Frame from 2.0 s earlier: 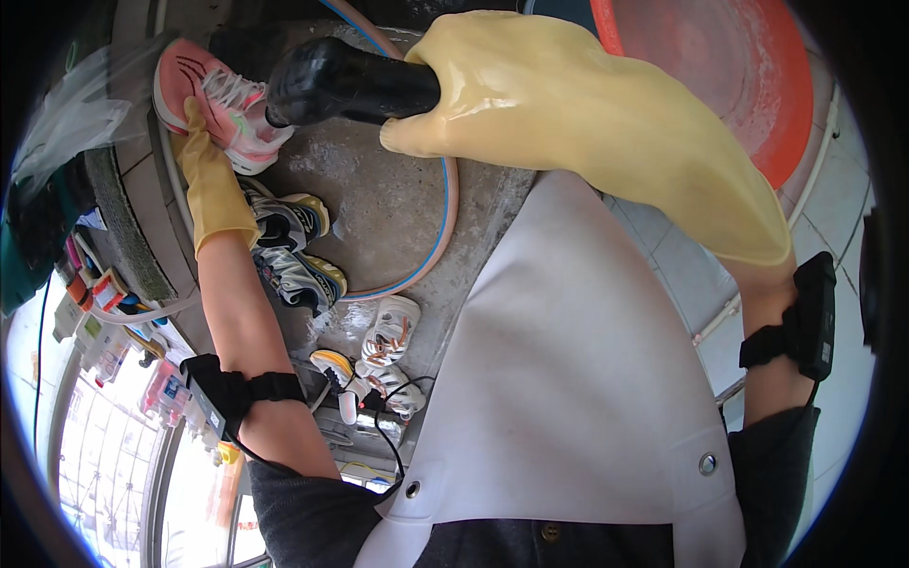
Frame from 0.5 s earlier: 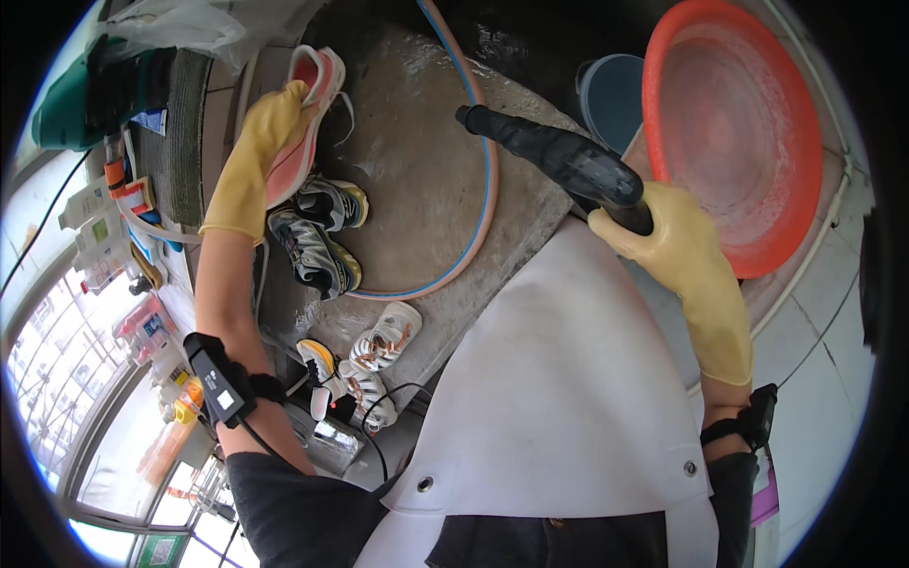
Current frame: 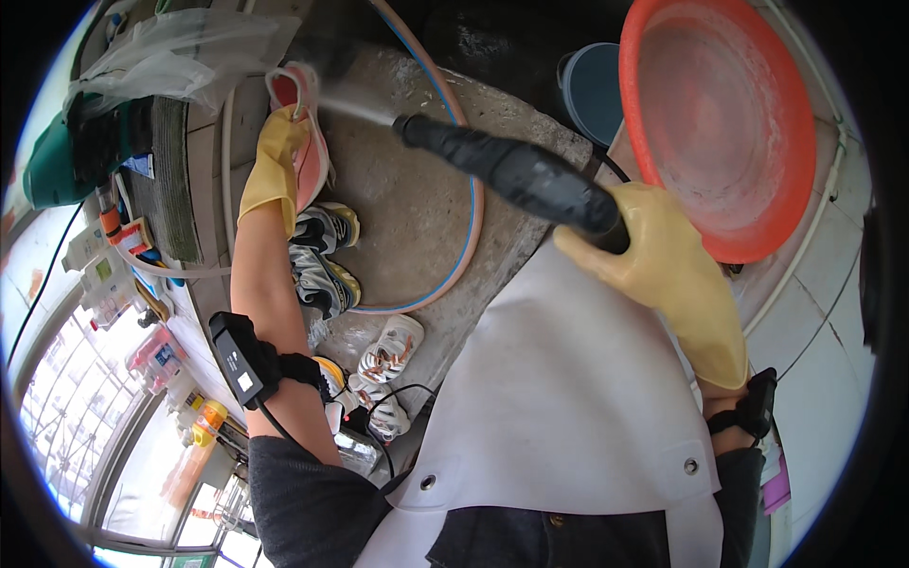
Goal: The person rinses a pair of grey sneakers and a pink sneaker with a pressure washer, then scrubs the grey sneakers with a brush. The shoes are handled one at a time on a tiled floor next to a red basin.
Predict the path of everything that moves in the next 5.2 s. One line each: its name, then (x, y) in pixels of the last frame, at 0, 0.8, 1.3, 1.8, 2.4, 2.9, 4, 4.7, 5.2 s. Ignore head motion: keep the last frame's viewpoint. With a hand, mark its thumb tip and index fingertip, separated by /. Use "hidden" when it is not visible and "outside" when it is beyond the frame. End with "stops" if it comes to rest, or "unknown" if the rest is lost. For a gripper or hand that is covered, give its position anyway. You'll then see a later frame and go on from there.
pink sneaker: (305, 138) (321, 85) (311, 74) (315, 66) (317, 64) (349, 127) (350, 137) (325, 91) (328, 69)
black pressure washer gun: (533, 177) (566, 172) (535, 199) (454, 128) (422, 86) (545, 90) (541, 114) (509, 107) (486, 61)
left hand: (319, 108)/(318, 99) (334, 127)/(345, 96) (351, 84)/(357, 76) (330, 97)/(326, 98) (335, 89)/(332, 78) (350, 114)/(353, 96) (357, 148)/(349, 125) (320, 91)/(325, 83) (340, 84)/(338, 69)
right hand: (573, 241)/(590, 226) (593, 233)/(618, 227) (575, 259)/(592, 247) (499, 194)/(532, 173) (451, 158)/(497, 134) (552, 152)/(583, 168) (556, 172)/(583, 182) (525, 159)/(558, 164) (503, 115)/(539, 120)

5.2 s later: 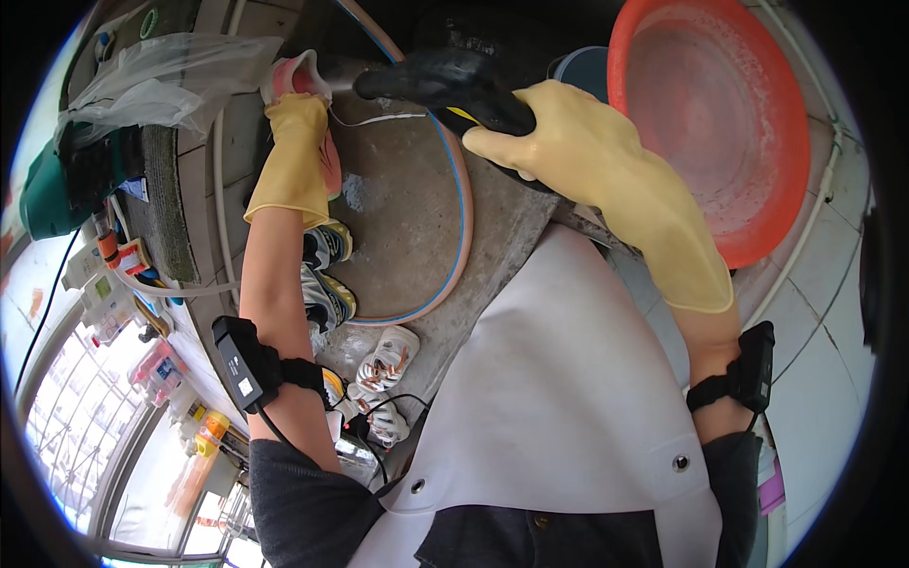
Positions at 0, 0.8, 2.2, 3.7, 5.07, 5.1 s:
pink sneaker: (308, 94) (328, 132) (338, 105) (332, 111) (305, 132) (306, 132)
black pressure washer gun: (454, 85) (447, 59) (473, 90) (470, 115) (467, 71) (460, 65)
left hand: (321, 108)/(318, 93) (323, 128)/(323, 123) (349, 101)/(330, 103) (325, 101)/(320, 90) (309, 110)/(263, 109) (309, 108)/(263, 109)
right hand: (475, 141)/(514, 140) (465, 109)/(506, 122) (482, 142)/(527, 140) (481, 162)/(518, 170) (481, 126)/(527, 139) (476, 118)/(521, 131)

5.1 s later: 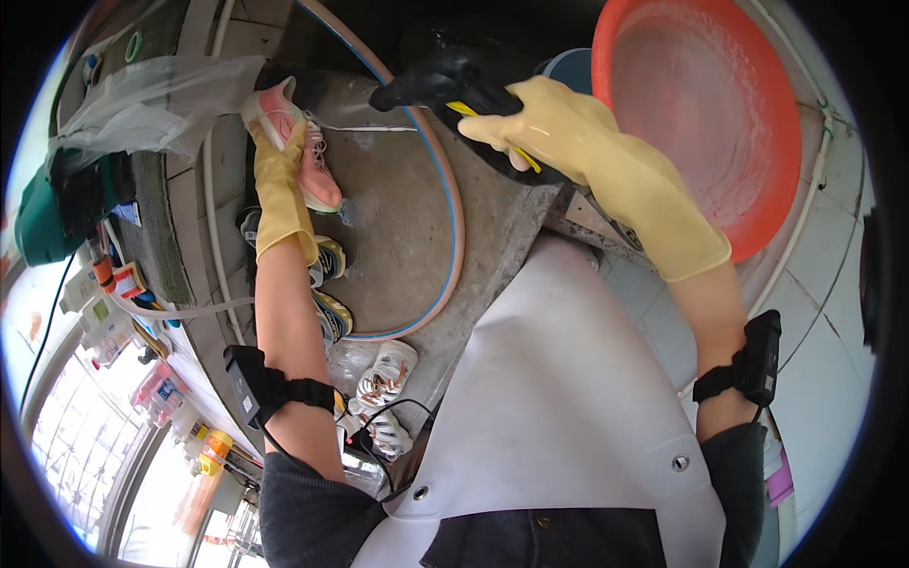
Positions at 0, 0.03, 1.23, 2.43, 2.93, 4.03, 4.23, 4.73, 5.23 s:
pink sneaker: (298, 142) (299, 141) (301, 150) (299, 155) (300, 153) (309, 187) (309, 212) (279, 184) (287, 178)
black pressure washer gun: (457, 80) (450, 74) (364, 17) (346, 29) (350, 27) (493, 33) (493, 41) (474, 45) (492, 61)
left hand: (302, 120)/(257, 119) (303, 118)/(257, 119) (290, 128)/(255, 125) (287, 134)/(259, 135) (286, 133)/(258, 129) (276, 172)/(273, 140) (303, 187)/(316, 161) (226, 165)/(204, 164) (315, 166)/(279, 179)
right hand: (472, 135)/(519, 147) (466, 127)/(512, 139) (373, 36)/(401, 50) (367, 40)/(373, 57) (372, 43)/(387, 59) (540, 97)/(526, 99) (532, 105)/(520, 108) (497, 99)/(499, 102) (520, 117)/(528, 122)

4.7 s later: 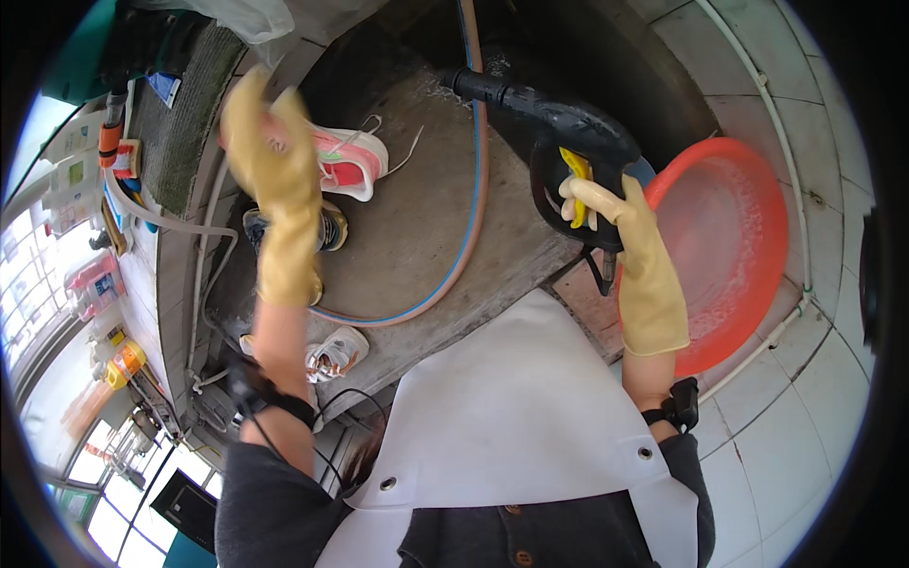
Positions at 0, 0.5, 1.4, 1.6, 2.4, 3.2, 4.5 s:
pink sneaker: (330, 156) (315, 141) (351, 75) (349, 75) (345, 74) (337, 80) (344, 83)
black pressure washer gun: (575, 128) (582, 149) (530, 114) (514, 113) (493, 75) (480, 77) (489, 73)
left hand: (284, 109)/(261, 96) (350, 143)/(306, 138) (339, 67)/(316, 76) (335, 71)/(316, 82) (322, 74)/(318, 96) (308, 76)/(306, 100) (307, 78)/(312, 101)
right hand: (572, 185)/(567, 184) (583, 210)/(581, 211) (536, 162)/(552, 177) (522, 157)/(544, 174) (508, 108)/(524, 133) (494, 107)/(510, 133) (509, 103)/(522, 127)

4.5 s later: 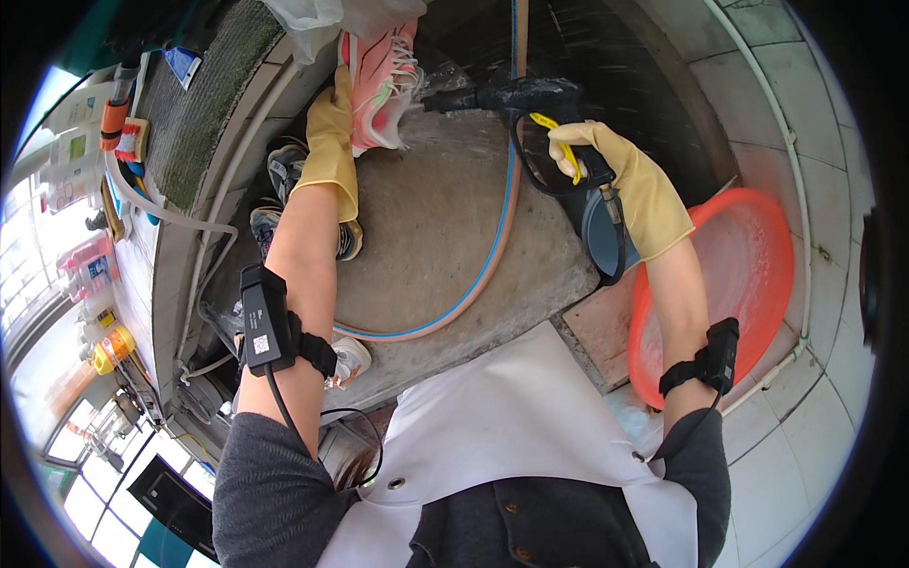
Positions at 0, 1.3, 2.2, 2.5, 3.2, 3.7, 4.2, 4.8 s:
pink sneaker: (379, 82) (377, 88) (377, 85) (380, 81) (379, 82) (388, 143) (374, 174) (368, 93)
black pressure washer gun: (537, 99) (541, 119) (511, 182) (495, 179) (502, 154) (655, 201) (623, 205) (543, 159)
left hand: (343, 72)/(343, 96) (345, 70)/(346, 95) (405, 65)/(389, 91) (415, 62)/(396, 87) (414, 61)/(402, 84) (371, 111)/(428, 118) (346, 148)/(395, 143) (330, 94)/(348, 118)
right hand: (553, 134)/(562, 159) (552, 163)/(556, 178) (514, 239)/(531, 247) (506, 239)/(524, 236) (507, 211)/(528, 209) (641, 280)/(632, 275) (613, 287)/(618, 282) (563, 203)/(586, 221)

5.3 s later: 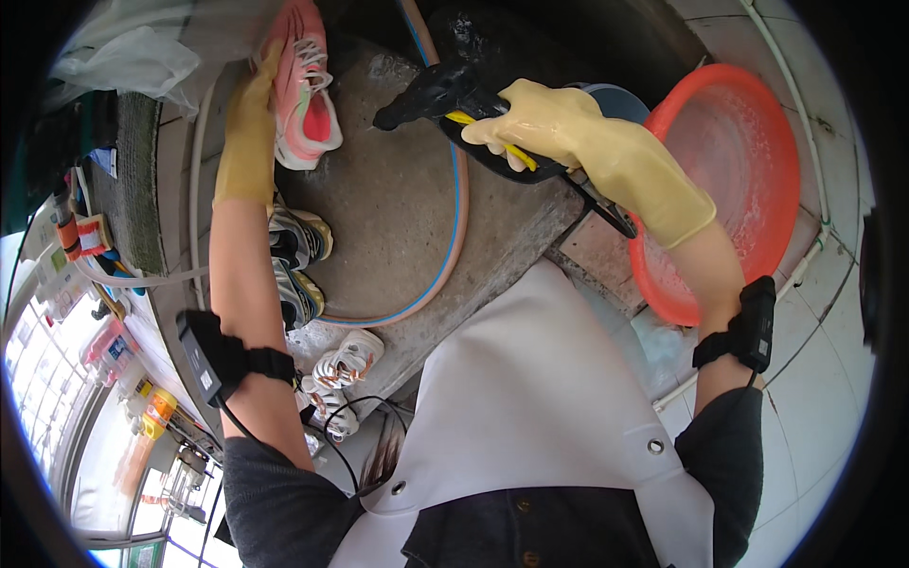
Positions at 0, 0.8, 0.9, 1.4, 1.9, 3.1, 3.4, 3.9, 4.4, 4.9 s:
pink sneaker: (301, 85) (245, 111) (240, 117) (243, 110) (239, 112) (329, 178) (277, 198) (278, 135) (273, 137) (260, 134)
black pressure washer gun: (452, 92) (506, 88) (503, 95) (477, 72) (452, 46) (473, 121) (499, 101) (489, 104) (466, 64) (451, 54)
left hand: (278, 66)/(285, 51) (227, 137)/(224, 121) (227, 139)/(226, 121) (223, 137)/(214, 120) (224, 133)/(222, 120) (353, 206)/(302, 187) (299, 222)/(265, 195) (282, 154)/(253, 134) (266, 144)/(250, 136) (243, 139)/(238, 135)
right hand: (478, 142)/(516, 148) (514, 151)/(548, 164) (512, 160)/(547, 170) (481, 139)/(521, 149) (466, 94)/(495, 120) (496, 179)/(527, 184) (517, 158)/(547, 172) (495, 165)/(534, 179) (485, 135)/(524, 147) (470, 121)/(511, 133)

